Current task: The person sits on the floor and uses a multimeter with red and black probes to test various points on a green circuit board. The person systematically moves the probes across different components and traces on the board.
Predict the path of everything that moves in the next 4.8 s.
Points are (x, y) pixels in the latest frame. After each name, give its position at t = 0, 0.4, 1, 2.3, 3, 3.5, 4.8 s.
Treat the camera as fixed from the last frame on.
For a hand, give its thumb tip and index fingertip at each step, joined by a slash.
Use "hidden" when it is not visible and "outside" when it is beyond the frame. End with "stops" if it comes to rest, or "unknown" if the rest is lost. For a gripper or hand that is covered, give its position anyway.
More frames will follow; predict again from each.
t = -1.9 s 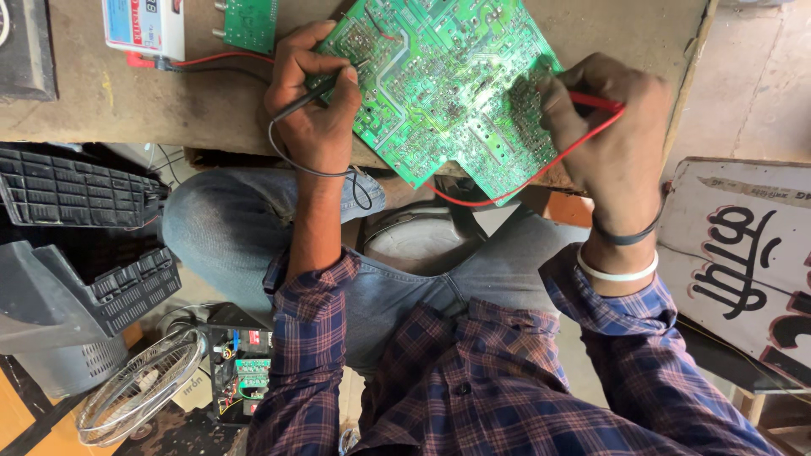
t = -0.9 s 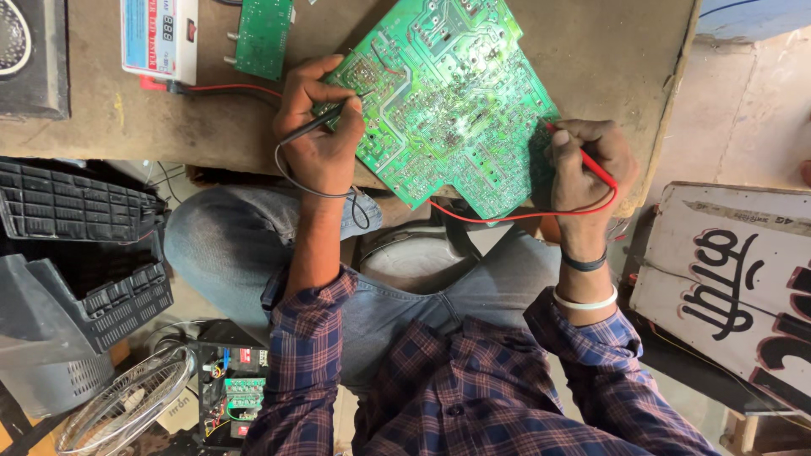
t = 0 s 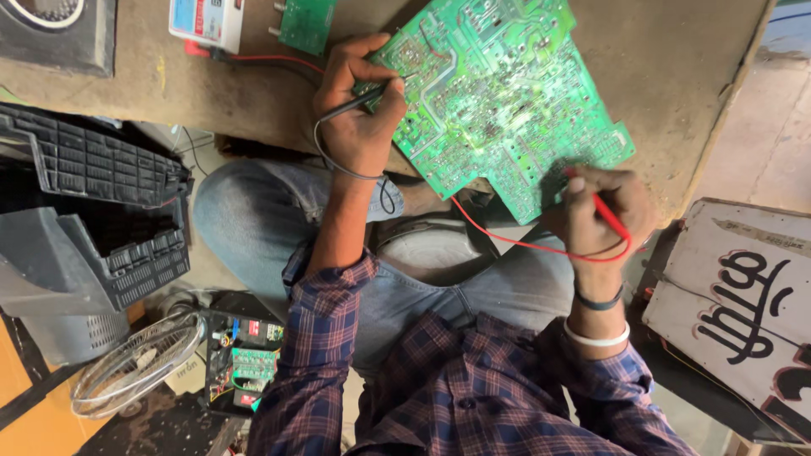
red multimeter probe: (599, 206) (529, 250) (559, 229) (577, 186) (561, 179) (568, 173) (564, 151)
right hand: (580, 176)/(582, 181) (505, 234)/(514, 232) (538, 208)/(547, 203) (558, 165)/(567, 164) (545, 160)/(555, 161) (551, 152)/(560, 154) (548, 138)/(546, 131)

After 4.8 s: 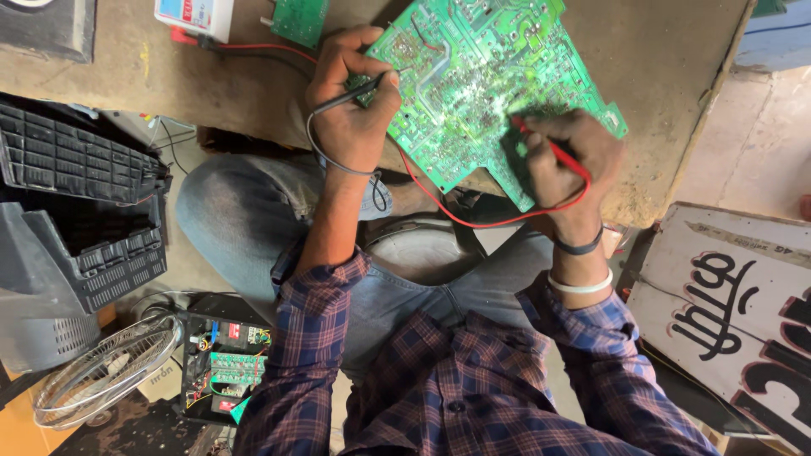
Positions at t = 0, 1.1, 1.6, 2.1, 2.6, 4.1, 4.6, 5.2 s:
red multimeter probe: (554, 149) (537, 159) (535, 163) (537, 157) (541, 155) (536, 157) stops
right hand: (539, 137)/(537, 130) (519, 142)/(523, 144) (523, 150)/(521, 144) (525, 144)/(524, 138) stops

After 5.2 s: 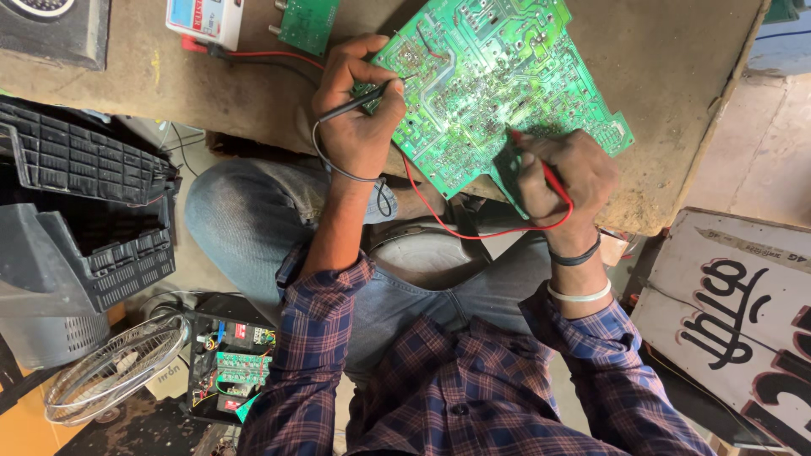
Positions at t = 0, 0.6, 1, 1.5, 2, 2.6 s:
right hand: (532, 149)/(533, 149) (522, 163)/(521, 159) (522, 161)/(521, 160) (533, 149)/(533, 153) stops

